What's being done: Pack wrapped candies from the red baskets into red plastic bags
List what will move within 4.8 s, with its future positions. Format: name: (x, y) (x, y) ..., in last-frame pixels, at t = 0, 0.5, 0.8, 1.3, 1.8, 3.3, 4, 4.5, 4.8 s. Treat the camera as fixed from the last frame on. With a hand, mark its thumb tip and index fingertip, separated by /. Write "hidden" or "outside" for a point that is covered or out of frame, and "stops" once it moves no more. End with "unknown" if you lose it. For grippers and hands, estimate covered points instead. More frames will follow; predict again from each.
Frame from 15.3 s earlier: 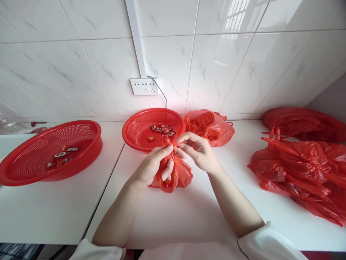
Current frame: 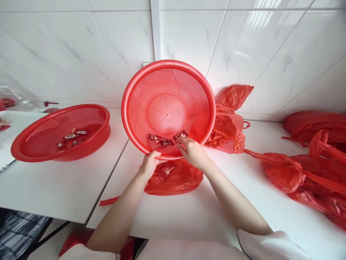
red plastic basket: (168, 110) (172, 114) (166, 117) (168, 114) (166, 111) (161, 108) (182, 112) (168, 108) (188, 115)
red wrapped candy: hidden (172, 148) (173, 152) (188, 168) (188, 168) (188, 168) hidden hidden hidden
red wrapped candy: (180, 135) (180, 135) (180, 135) (180, 138) (181, 145) hidden hidden hidden hidden
red wrapped candy: hidden hidden hidden hidden hidden hidden (172, 137) (172, 137) (178, 141)
left hand: (161, 152)/(163, 152) (162, 153)/(167, 148) (159, 152)/(161, 149) (161, 153)/(164, 152) (158, 151)/(160, 149) (156, 150)/(157, 150) (163, 155)/(164, 154) (158, 151)/(162, 148) (167, 157)/(168, 157)
right hand: (178, 146)/(174, 143) (171, 156)/(169, 143) (177, 152)/(169, 151) (183, 143)/(180, 143) (182, 149)/(176, 148) (176, 158)/(175, 160) (178, 151)/(172, 145) (177, 150)/(174, 152) (177, 147)/(174, 139)

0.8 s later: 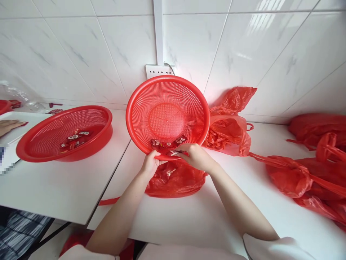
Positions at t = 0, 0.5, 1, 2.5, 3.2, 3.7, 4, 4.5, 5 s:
red plastic basket: (168, 118) (170, 115) (168, 112) (164, 110) (184, 114) (170, 110) (190, 117) (166, 111) (151, 110)
red wrapped candy: (175, 153) (189, 170) (189, 170) (189, 170) hidden hidden hidden hidden hidden
red wrapped candy: (181, 140) (181, 140) (182, 147) hidden hidden hidden hidden hidden hidden
red wrapped candy: hidden hidden hidden hidden (173, 138) (173, 138) (180, 142) (177, 158) (166, 183)
left hand: (160, 153)/(163, 151) (163, 154)/(165, 153) (160, 153)/(162, 151) (157, 151)/(158, 151) (164, 157)/(165, 155) (160, 153)/(163, 149) (168, 159)/(169, 159) (159, 152)/(163, 149) (152, 148)/(153, 148)
right hand: (179, 154)/(171, 152) (185, 144)/(182, 144) (183, 151)/(177, 149) (177, 159)/(177, 161) (180, 152)/(174, 147) (178, 152)/(176, 154) (179, 148)/(175, 140) (179, 155)/(173, 153) (178, 156)/(171, 146)

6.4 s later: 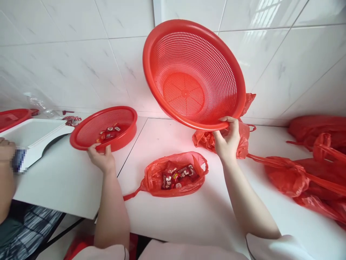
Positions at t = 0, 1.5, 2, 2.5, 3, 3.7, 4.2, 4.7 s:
red plastic bag with long handles: (175, 174) (175, 174) (175, 174) (173, 176) (196, 165) (196, 151) (189, 147) (174, 142)
red plastic basket: (193, 77) (78, 149) (71, 143) stops
right hand: (213, 126)/(220, 120) (108, 159)/(109, 152) (125, 173)/(118, 171) (207, 168)/(204, 157) (241, 130)/(239, 119) (194, 124)/(192, 126) (241, 115)/(245, 108) (197, 142)/(199, 144)

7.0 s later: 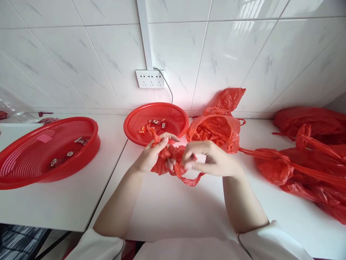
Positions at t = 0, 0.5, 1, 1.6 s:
left hand: (169, 138)/(179, 140) (169, 138)/(177, 136) (162, 134)/(169, 131) (157, 134)/(168, 130)
right hand: (186, 169)/(185, 166) (177, 160)/(166, 134) (175, 156)/(167, 141) (199, 129)/(206, 140)

